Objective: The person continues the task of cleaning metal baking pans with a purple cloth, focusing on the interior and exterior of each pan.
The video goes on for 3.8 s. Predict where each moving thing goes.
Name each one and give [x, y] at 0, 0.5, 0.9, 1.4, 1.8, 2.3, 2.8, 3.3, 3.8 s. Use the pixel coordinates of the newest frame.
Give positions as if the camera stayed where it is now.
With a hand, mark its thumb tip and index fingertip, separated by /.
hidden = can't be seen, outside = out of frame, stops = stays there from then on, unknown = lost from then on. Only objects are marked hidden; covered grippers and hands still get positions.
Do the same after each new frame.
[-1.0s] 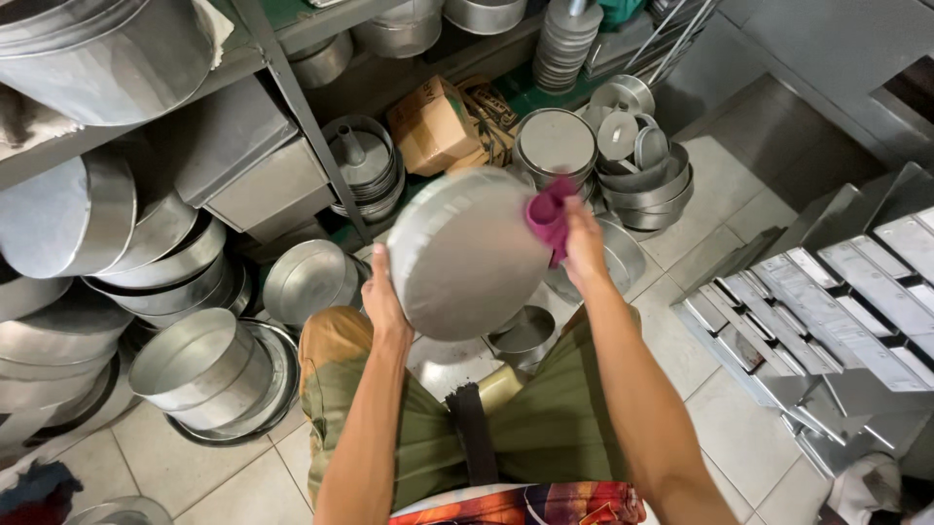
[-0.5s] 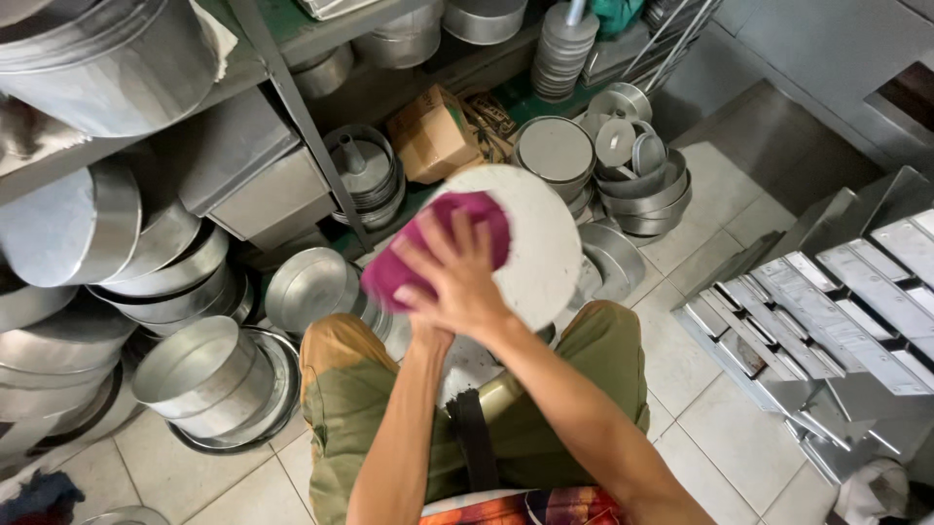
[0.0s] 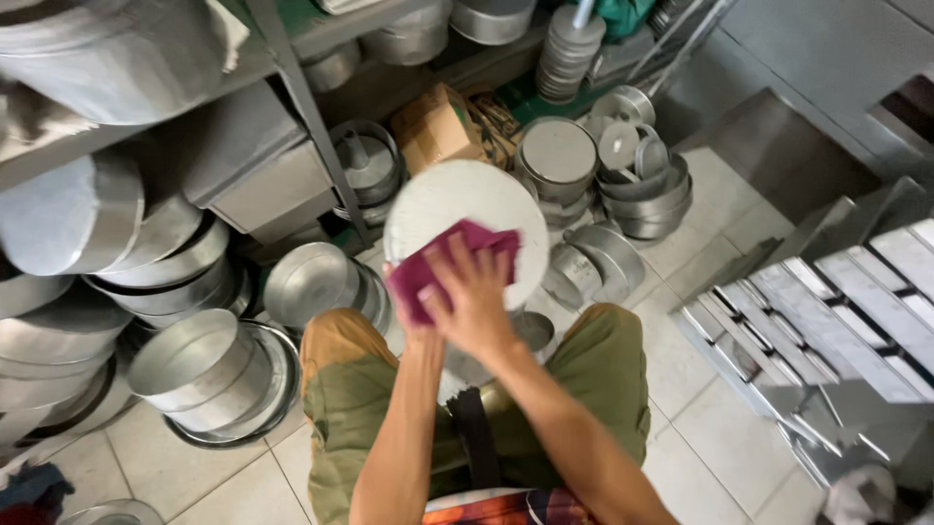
round metal baking pan: [467, 238] [463, 243] [508, 225] [469, 267] [487, 280] [457, 270] [484, 287] [460, 242] [464, 244]
purple cloth: [452, 265] [564, 229] [482, 260] [517, 212] [479, 232] [463, 324] [437, 269] [499, 267] [477, 280]
left hand: [386, 255]/[405, 262] [370, 261]/[403, 253] [420, 258]/[414, 259] [416, 306]/[394, 268] [434, 327]/[409, 268] [402, 306]/[383, 251] [430, 288]/[427, 238] [420, 278]/[395, 216] [423, 291]/[411, 231]
right hand: [429, 284]/[433, 248] [561, 228]/[542, 234] [489, 279]/[505, 281] [529, 225]/[545, 201] [469, 253]/[486, 224] [476, 345]/[463, 345] [448, 281]/[432, 272] [498, 298]/[500, 285] [465, 308]/[471, 299]

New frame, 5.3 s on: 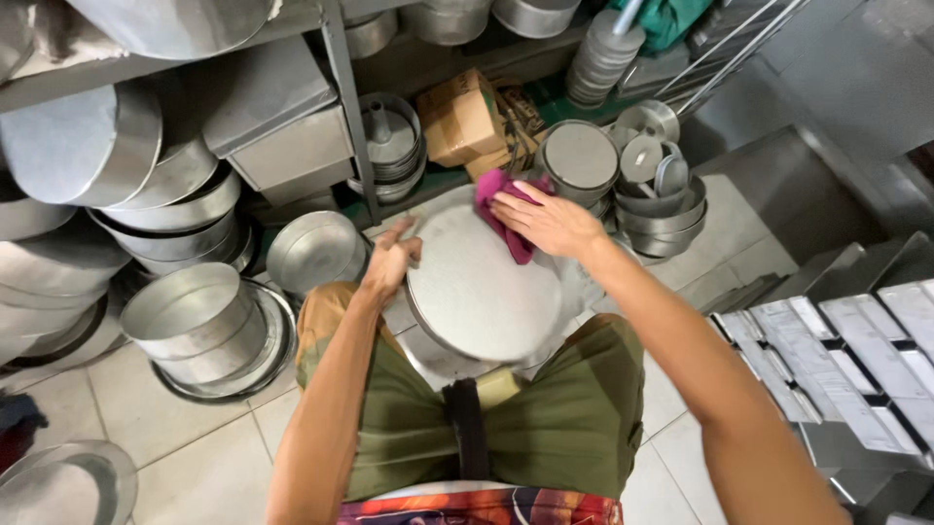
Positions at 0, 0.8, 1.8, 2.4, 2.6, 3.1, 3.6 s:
round metal baking pan: [490, 274] [471, 223] [468, 203] [489, 226] [453, 198] [467, 217] [492, 218]
purple cloth: [508, 211] [477, 285] [506, 236] [437, 261] [492, 243] [474, 260] hidden
left hand: [424, 263]/[428, 229] [411, 238]/[395, 192] [389, 222]/[381, 189] [419, 221]/[416, 191] [391, 196]/[381, 174] [409, 176]/[389, 176] [394, 218]/[422, 221]
right hand: [525, 239]/[503, 224] [479, 299]/[493, 308] [496, 278]/[502, 269] [435, 287]/[421, 274] [490, 278]/[490, 260] [466, 285]/[480, 265] [585, 218]/[565, 213]

